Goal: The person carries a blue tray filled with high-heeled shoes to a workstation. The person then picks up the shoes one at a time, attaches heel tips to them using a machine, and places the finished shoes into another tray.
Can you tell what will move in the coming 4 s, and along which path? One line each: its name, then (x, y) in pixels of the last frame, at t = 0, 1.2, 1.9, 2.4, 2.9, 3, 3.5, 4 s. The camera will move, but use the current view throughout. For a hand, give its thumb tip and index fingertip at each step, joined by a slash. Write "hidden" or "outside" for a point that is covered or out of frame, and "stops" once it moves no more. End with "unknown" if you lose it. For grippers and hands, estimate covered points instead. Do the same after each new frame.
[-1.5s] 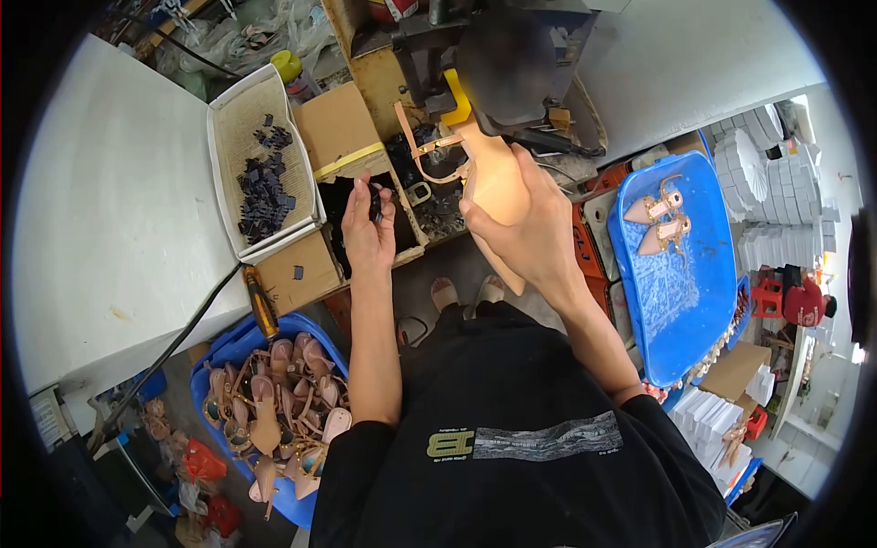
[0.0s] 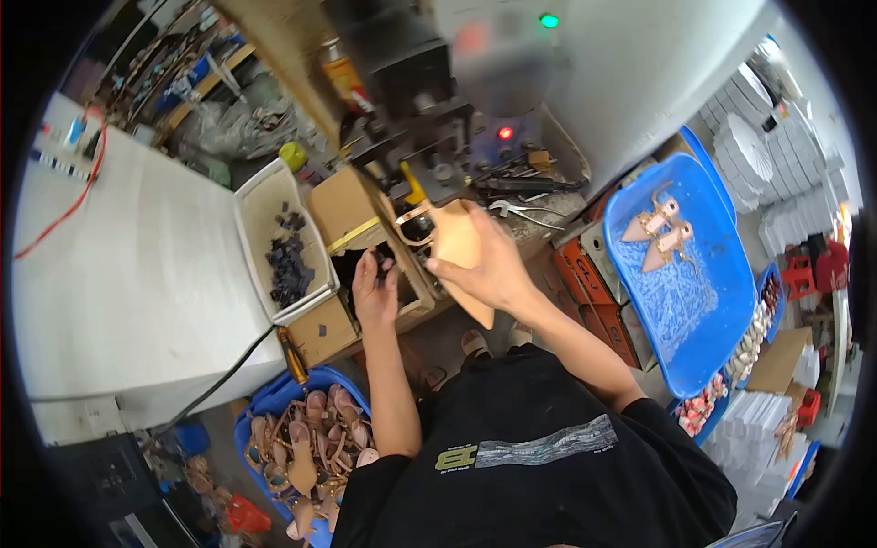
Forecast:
pink studded high-heeled shoe: (456, 251) (676, 264) stops
pink studded high-heeled shoe: hidden hidden hidden hidden hidden (274, 459) (392, 417) (457, 225)
left hand: (366, 259)/(373, 249) (423, 186)/(424, 173) (299, 448)/(294, 441) (277, 474)/(263, 462) (289, 463)/(276, 449) (280, 466)/(268, 456) (352, 461)/(353, 392) (372, 249)/(391, 242)
right hand: (437, 265)/(469, 201) (660, 264)/(664, 251) (515, 235)/(507, 212) (463, 359)/(444, 341) (477, 354)/(462, 339) (483, 358)/(470, 342) (471, 431)/(416, 367) (467, 271)/(487, 213)

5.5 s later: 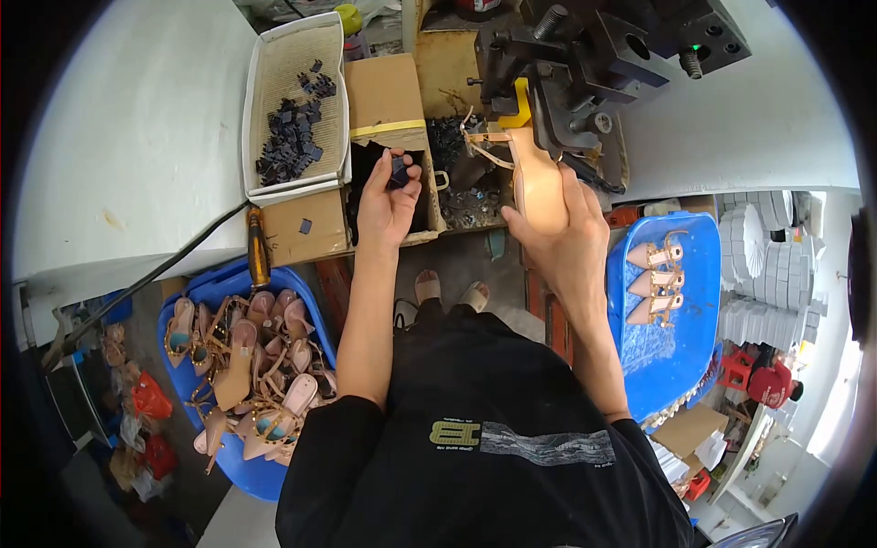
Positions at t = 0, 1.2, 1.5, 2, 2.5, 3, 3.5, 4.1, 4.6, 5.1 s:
pink studded high-heeled shoe: (537, 185) (552, 187) (574, 195) (682, 348) (655, 333) stops
pink studded high-heeled shoe: (236, 367) (236, 367) (236, 367) (236, 367) (236, 367) (236, 367) (241, 360) (541, 291) (544, 172) (532, 164)
handful of black heel tips: (399, 171) (402, 172) (377, 172) (394, 165) hidden hidden hidden hidden (439, 179) (410, 177)
left hand: (380, 156)/(396, 155) (388, 161)/(401, 159) (363, 157)/(375, 151) (385, 149)/(393, 140) (537, 114)/(532, 103) (520, 116)/(515, 105) (241, 373)/(230, 366) (494, 307)/(494, 314) (441, 154)/(449, 151) (404, 160)/(407, 162)
right hand: (517, 213)/(564, 167) (515, 222)/(565, 161) (532, 229)/(565, 175) (671, 341)/(676, 336) (642, 323)/(648, 316) (663, 265)/(678, 255) (570, 244)/(577, 219) (533, 367)/(581, 280) (511, 224)/(578, 172) (501, 213)/(565, 160)

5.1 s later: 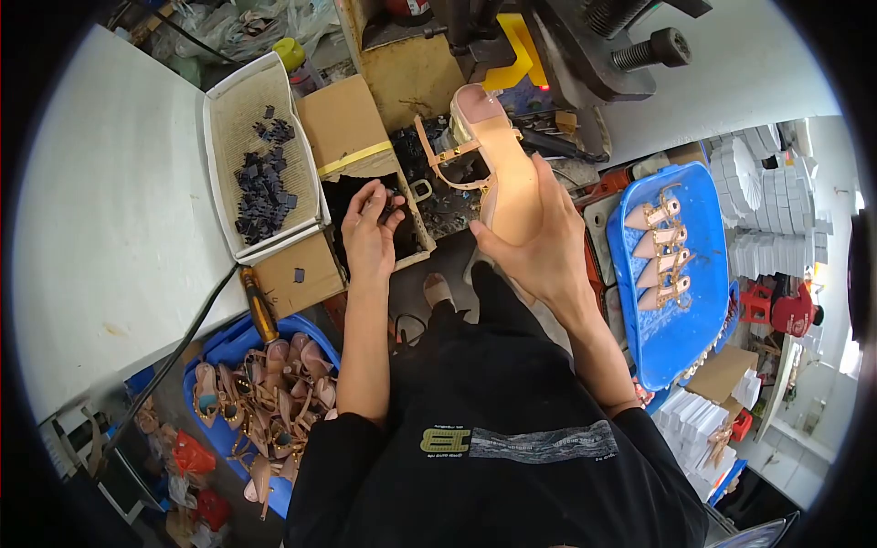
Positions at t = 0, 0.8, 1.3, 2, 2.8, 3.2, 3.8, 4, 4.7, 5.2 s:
pink studded high-heeled shoe: (504, 171) (513, 192) (515, 208) (522, 202) (653, 252) (677, 315) (663, 317) stops
pink studded high-heeled shoe: (321, 453) (321, 453) (321, 453) (321, 453) (321, 453) (321, 453) (321, 453) (321, 453) (323, 465) (542, 315)
left hand: (378, 189)/(382, 189) (365, 195)/(374, 182) (363, 204)/(361, 187) (364, 198)/(366, 186) (368, 196)/(370, 188) (469, 112)/(451, 100) (486, 118)/(481, 103) (414, 260)/(406, 247) (327, 459)/(317, 461) (490, 310)/(501, 280)
right hand: (483, 229)/(539, 158) (485, 227)/(540, 159) (484, 239)/(530, 160) (493, 235)/(540, 161) (653, 296)/(666, 260) (666, 314)/(669, 310) (672, 287)/(678, 285) (689, 271)/(698, 268) (561, 260)/(559, 232) (585, 377)/(553, 303)

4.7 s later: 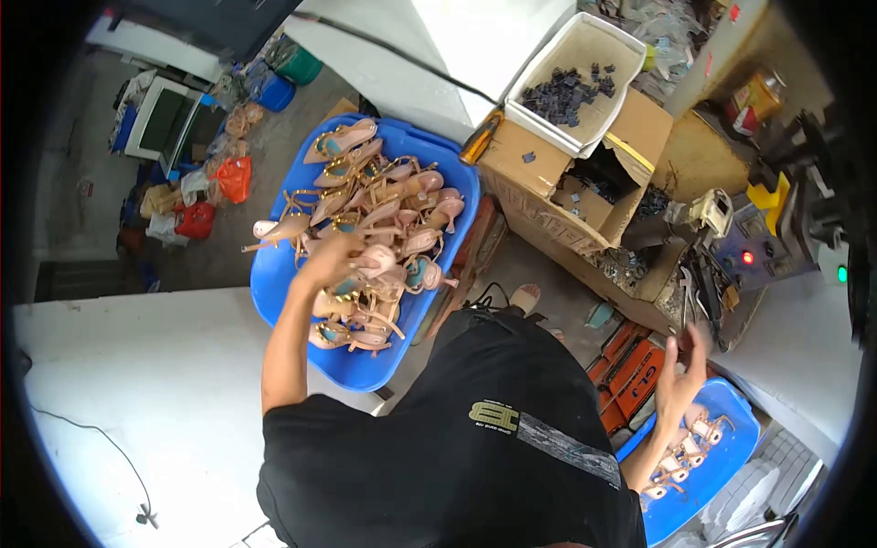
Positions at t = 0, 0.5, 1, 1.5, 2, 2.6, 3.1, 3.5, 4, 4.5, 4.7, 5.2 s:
pink studded high-heeled shoe: (359, 269) (668, 328) (723, 246) (721, 242) (716, 248) (712, 249) (716, 249) (716, 276) (721, 285) (631, 531) (627, 517) hidden
handful of black heel tips: hidden hidden (630, 195) (627, 196) (625, 195) (622, 194) (618, 195) (614, 196) (606, 198) hidden hidden hidden
left hand: (371, 268)/(360, 261) (657, 285)/(658, 292) (633, 179)/(641, 182) (634, 183)/(639, 188) (632, 184)/(635, 183) (629, 177)/(634, 181) (626, 179)/(631, 179) (625, 182)/(629, 181) (621, 184)/(624, 181) (711, 192)/(705, 180) (729, 213)/(729, 197) (511, 177)/(509, 162)
right hand: (673, 341)/(687, 325) (645, 398)/(668, 339) (690, 272)/(730, 268) (689, 268)/(729, 263) (689, 265)/(727, 264) (687, 264)/(725, 256) (691, 259)/(717, 260) (686, 273)/(723, 273) (688, 304)/(725, 284) (628, 512)/(630, 516) (628, 495)/(627, 505) (681, 459)/(685, 465)

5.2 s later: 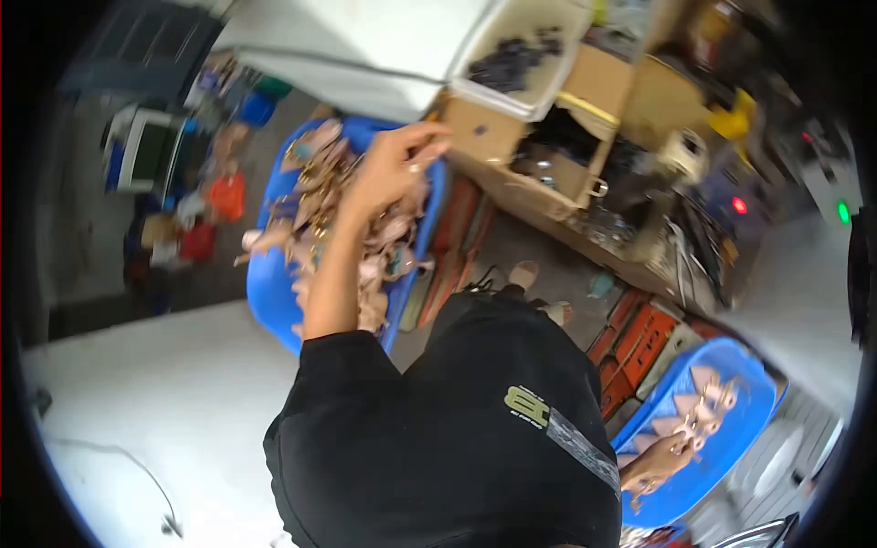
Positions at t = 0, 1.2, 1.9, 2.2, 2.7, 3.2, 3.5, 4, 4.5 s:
pink studded high-heeled shoe: hidden (670, 260) (681, 193) (682, 199) (678, 213) (674, 214) (678, 213) (686, 223) (690, 232)
left hand: (444, 153)/(444, 139) (628, 202)/(622, 224) (581, 137)/(585, 143) (584, 143)/(587, 142) (581, 137)/(582, 138) (576, 134)/(582, 133) stops
right hand: (689, 430)/(695, 435) (632, 305)/(697, 279) (655, 226)/(706, 209) (654, 226)/(706, 211) (652, 228)/(704, 213) (649, 222)/(705, 208) (654, 223)/(703, 208) (650, 239)/(711, 224) (649, 261)/(699, 238)

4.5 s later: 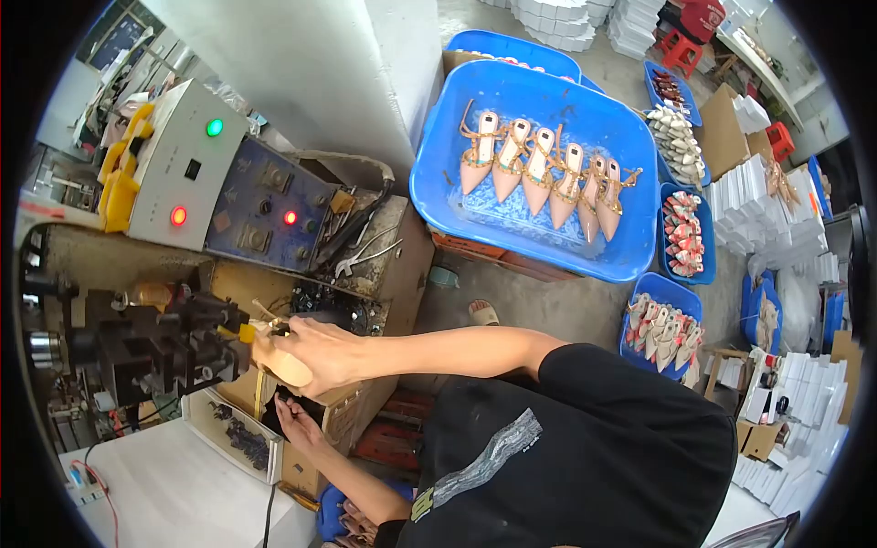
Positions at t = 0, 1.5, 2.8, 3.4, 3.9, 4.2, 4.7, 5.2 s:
pink studded high-heeled shoe: outside outside outside outside (328, 525) (334, 403) (265, 373) (260, 376)
left hand: (277, 403)/(277, 393) (238, 332)/(234, 326) outside (334, 542)/(332, 547) outside/(313, 531) (312, 423)/(320, 404) (257, 404)/(267, 387) (276, 398)/(280, 392)
right hand: (315, 390)/(286, 344) (387, 246)/(380, 220) (350, 418)/(329, 412) (367, 420)/(347, 413) (386, 498)/(313, 466) (381, 436)/(333, 394) (295, 391)/(272, 347) (287, 391)/(265, 352)

